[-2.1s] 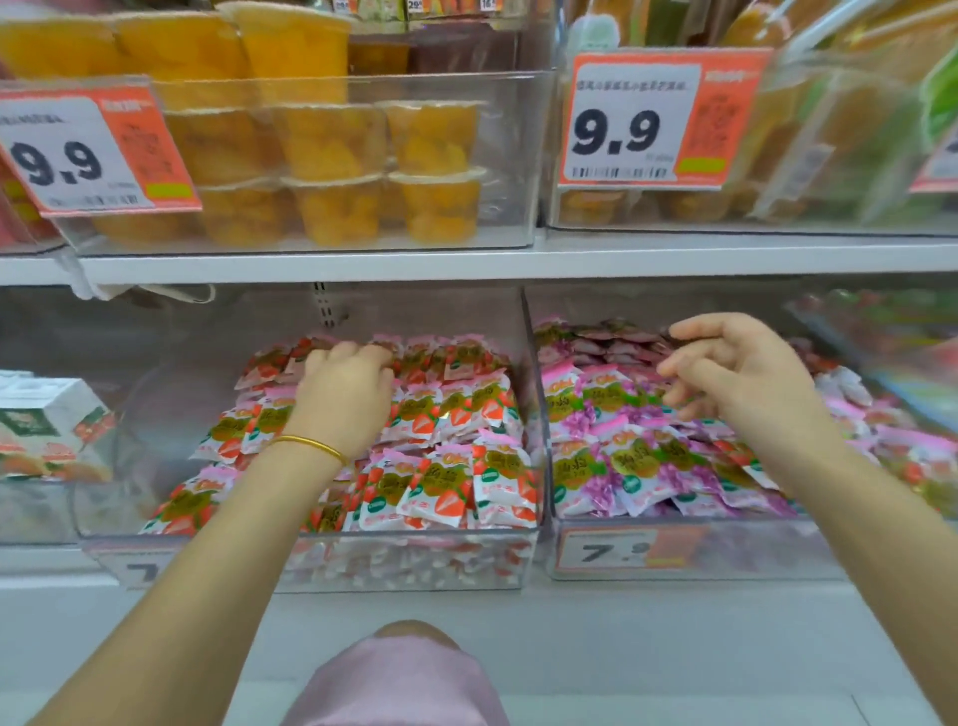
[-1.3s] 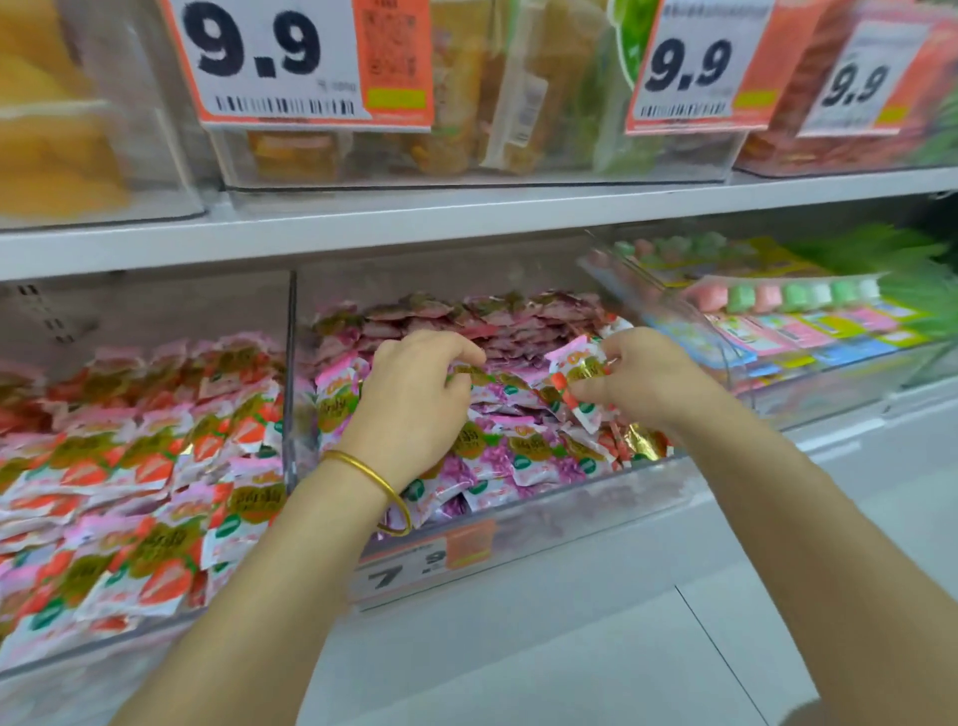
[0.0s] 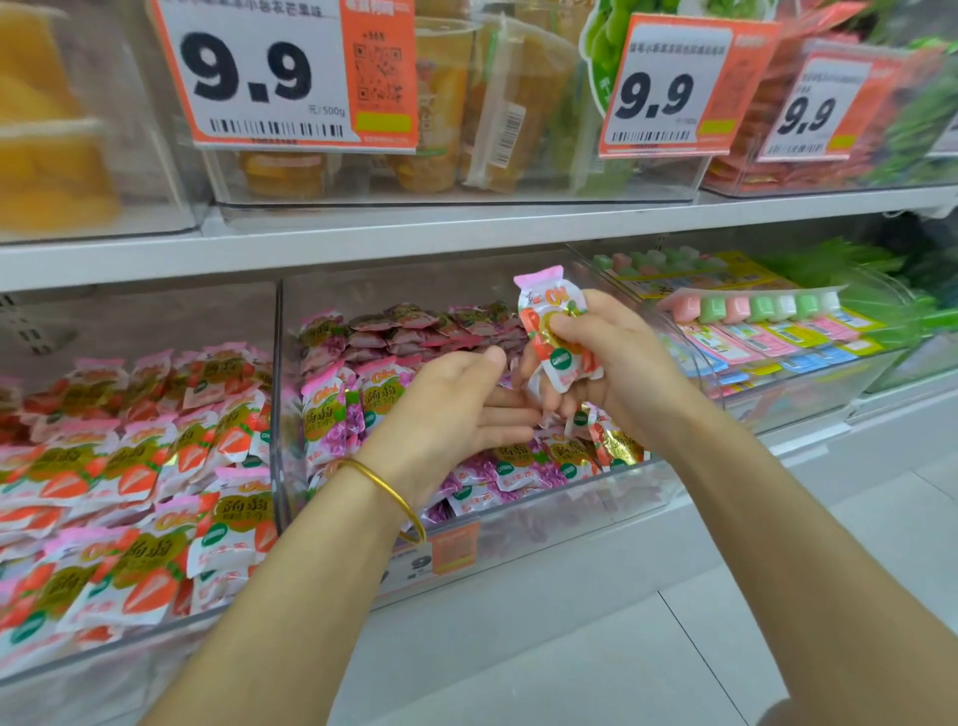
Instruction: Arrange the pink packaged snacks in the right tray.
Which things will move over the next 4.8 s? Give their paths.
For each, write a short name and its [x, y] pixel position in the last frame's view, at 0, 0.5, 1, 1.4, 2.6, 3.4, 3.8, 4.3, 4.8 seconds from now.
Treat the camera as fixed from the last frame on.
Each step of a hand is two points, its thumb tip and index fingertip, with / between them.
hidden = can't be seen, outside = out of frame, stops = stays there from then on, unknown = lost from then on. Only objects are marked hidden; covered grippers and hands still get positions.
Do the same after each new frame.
bunch of pink strawberry jelly packets: [555, 332] [539, 345] [419, 347] [111, 412] hidden hidden hidden hidden hidden
bunch of pink strawberry jelly packets: hidden hidden hidden hidden [581, 394] [594, 407] [567, 368] [179, 431] [2, 575]
left hand: [503, 350]/[526, 370] [500, 364]/[510, 354] [448, 361]/[405, 330] [116, 433]/[84, 408] [426, 362]/[430, 320] [546, 382]/[562, 365] [574, 380]/[548, 328] [193, 448]/[163, 417] outside
right hand: [548, 318]/[542, 322] [556, 301]/[554, 317] [433, 356]/[432, 352] [260, 396]/[242, 366] [591, 343]/[578, 327] [581, 424]/[603, 371] [567, 346]/[563, 331] [320, 295]/[331, 323] [311, 332]/[283, 351]

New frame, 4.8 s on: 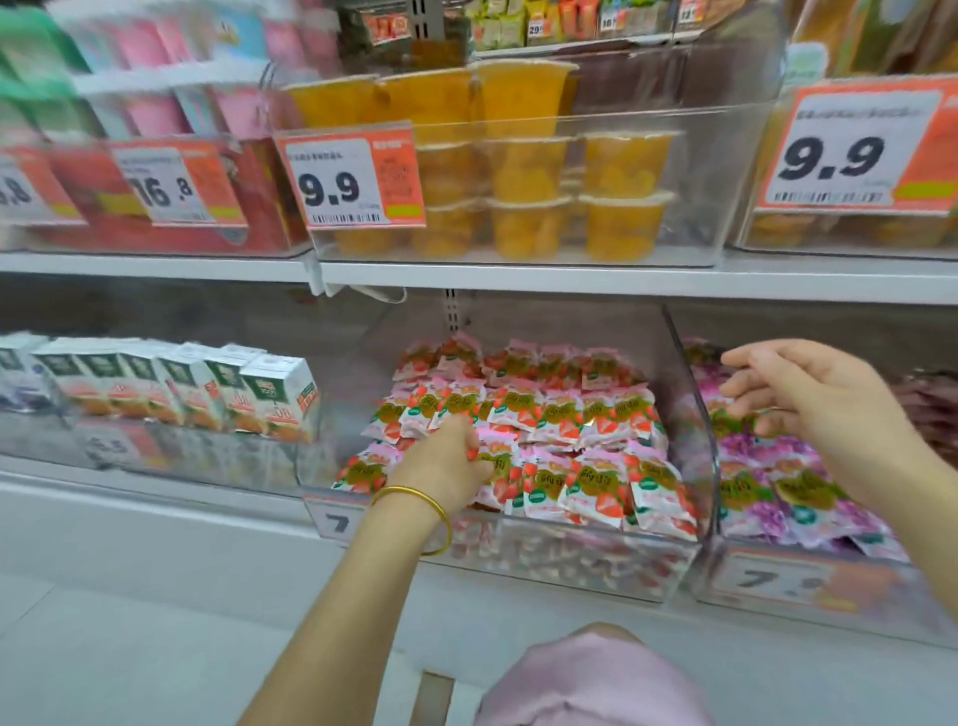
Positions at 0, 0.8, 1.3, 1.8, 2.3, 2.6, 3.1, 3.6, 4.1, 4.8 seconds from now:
bunch of pink strawberry jelly packets: hidden outside outside outside [933, 408] [904, 398] [578, 401] [426, 454] [419, 465] hidden
left hand: [485, 460]/[477, 446] outside outside outside outside outside/[920, 378] [601, 421]/[568, 385] [431, 448]/[386, 414] [424, 466]/[430, 453] outside
right hand: [751, 353]/[724, 363] outside outside outside outside [952, 401]/[935, 371] [761, 376]/[750, 358] [718, 372]/[705, 359] [735, 371]/[725, 357] outside

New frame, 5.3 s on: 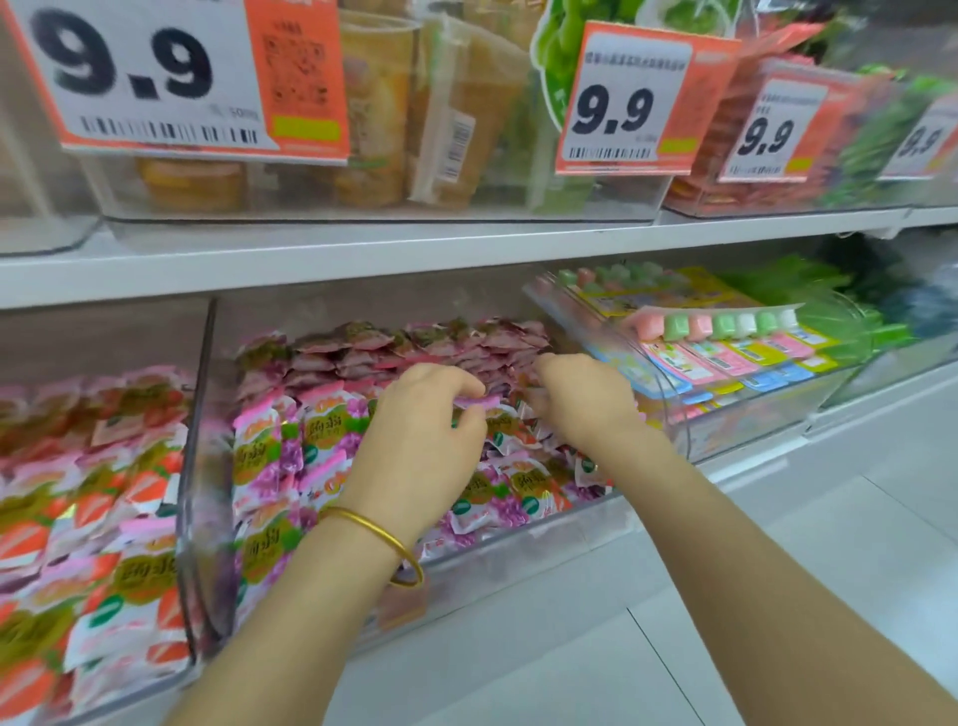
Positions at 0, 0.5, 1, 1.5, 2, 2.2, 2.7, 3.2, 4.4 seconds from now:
bunch of pink strawberry jelly packets: [530, 395] [454, 379] [412, 389] [423, 400] [411, 399] [421, 404] [425, 396] [441, 392] outside
left hand: [471, 394]/[487, 374] [463, 369]/[488, 375] [416, 378]/[417, 372] [429, 393]/[437, 384] [402, 398]/[422, 360] [424, 389]/[423, 366] [448, 368]/[398, 356] [414, 375]/[439, 358] outside
right hand: [536, 386]/[542, 379] [473, 385]/[462, 383] [524, 439]/[498, 392] [524, 344]/[509, 323] [457, 389]/[465, 343] [442, 390]/[431, 385] [452, 391]/[448, 385] [470, 379]/[457, 370] [235, 387]/[193, 392]

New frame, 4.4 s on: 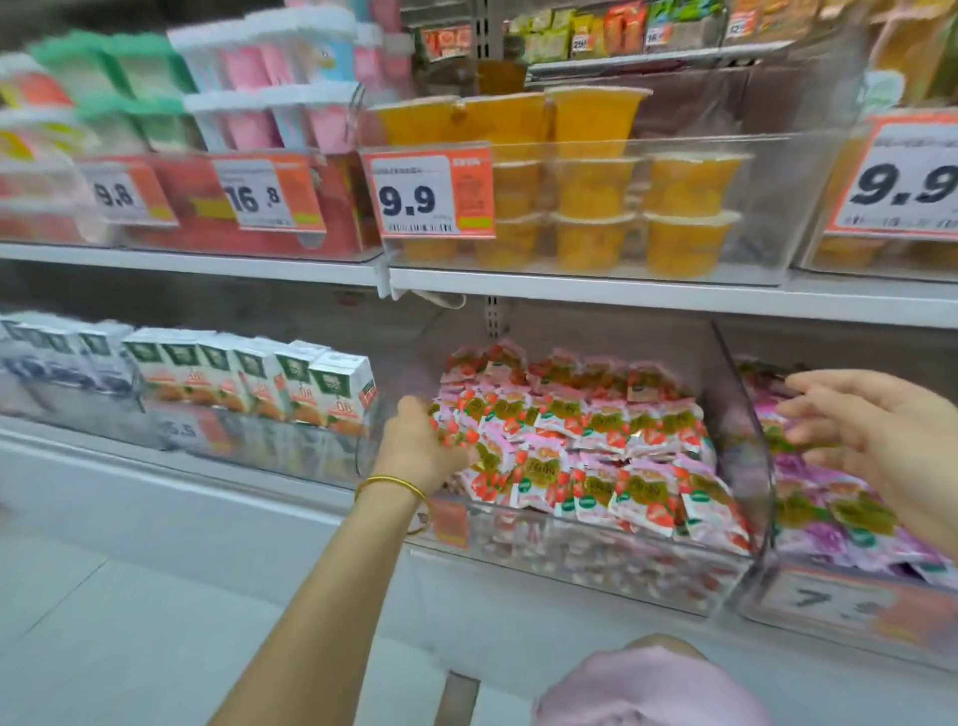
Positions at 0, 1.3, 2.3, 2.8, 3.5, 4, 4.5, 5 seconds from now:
bunch of pink strawberry jelly packets: hidden outside outside outside [510, 394] [505, 396] [485, 404] hidden
left hand: [478, 446]/[428, 412] outside outside outside [521, 416]/[517, 415] [503, 392]/[465, 365] [629, 393]/[601, 359] outside
right hand: [809, 388]/[789, 383] outside outside outside [837, 416]/[820, 376] [862, 420]/[838, 382] [903, 449]/[860, 402] outside

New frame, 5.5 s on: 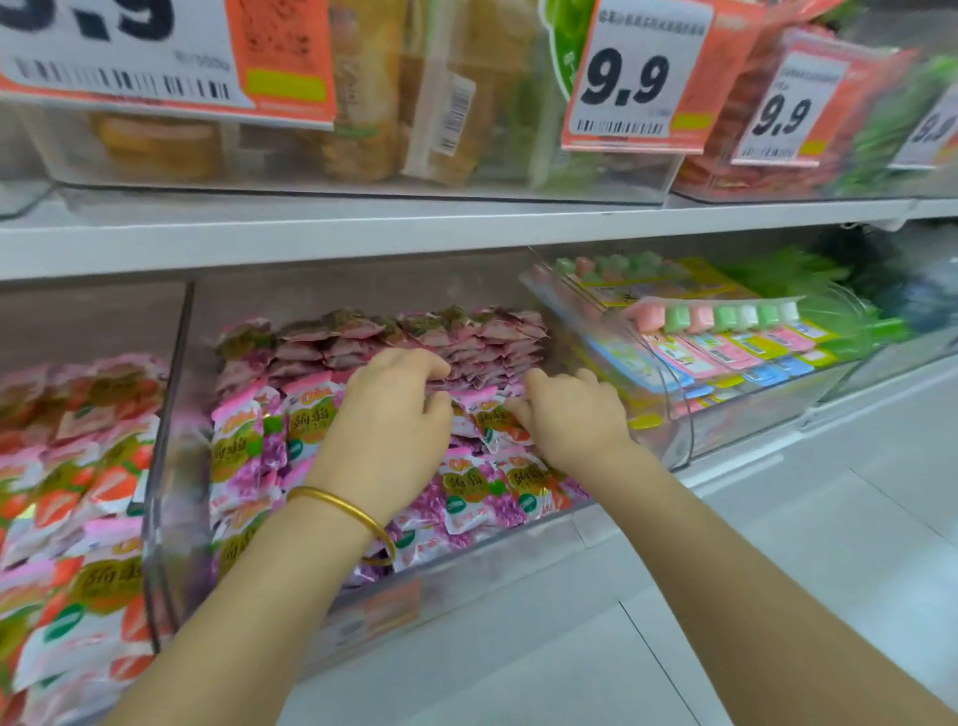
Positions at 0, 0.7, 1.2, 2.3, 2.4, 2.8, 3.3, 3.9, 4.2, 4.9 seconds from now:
bunch of pink strawberry jelly packets: [524, 407] [540, 356] [462, 366] [396, 382] [323, 389] outside outside outside outside outside
left hand: [435, 377]/[448, 348] [449, 364]/[449, 335] [467, 391]/[476, 377] [431, 391]/[411, 353] [360, 400]/[346, 360] outside outside outside outside [48, 395]/[68, 303]
right hand: [510, 393]/[540, 390] [520, 353]/[534, 324] [518, 405]/[542, 424] [427, 370]/[453, 365] [394, 340]/[398, 371] [279, 324]/[285, 399] [316, 334]/[290, 397] [298, 342]/[280, 406] [282, 351]/[273, 412] [370, 326]/[345, 384]

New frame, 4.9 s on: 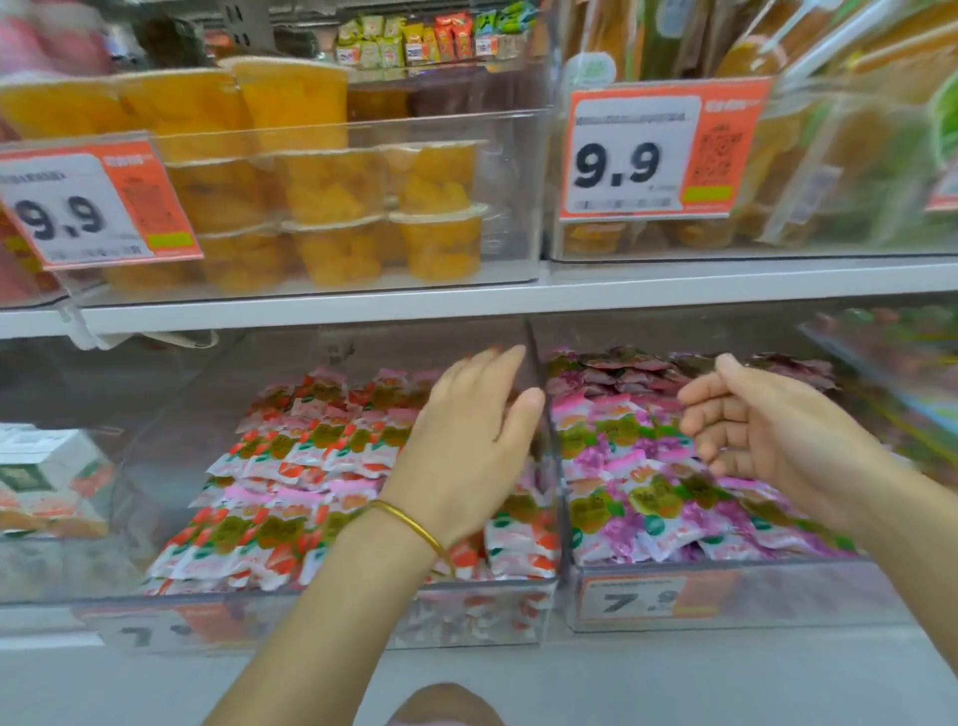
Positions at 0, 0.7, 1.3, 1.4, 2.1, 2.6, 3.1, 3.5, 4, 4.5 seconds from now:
bunch of pink strawberry jelly packets: hidden [843, 458] [847, 467] [848, 462] [815, 426] [776, 411] [784, 423] [745, 427] [465, 452] [431, 485]
left hand: [539, 378]/[530, 328] [772, 424]/[780, 401] [786, 437]/[797, 420] [787, 437]/[798, 420] [796, 419]/[782, 428] [751, 401]/[759, 364] [776, 407]/[757, 380] [756, 406]/[712, 362] [333, 424]/[334, 397] [306, 477]/[326, 452]
right hand: [708, 356]/[677, 400] [831, 457]/[858, 435] [861, 496]/[846, 424] [868, 489]/[849, 417] [918, 426]/[893, 375] [897, 518]/[899, 496] [835, 394]/[818, 405] [768, 411]/[720, 378] [448, 435]/[464, 389] [396, 469]/[431, 427]

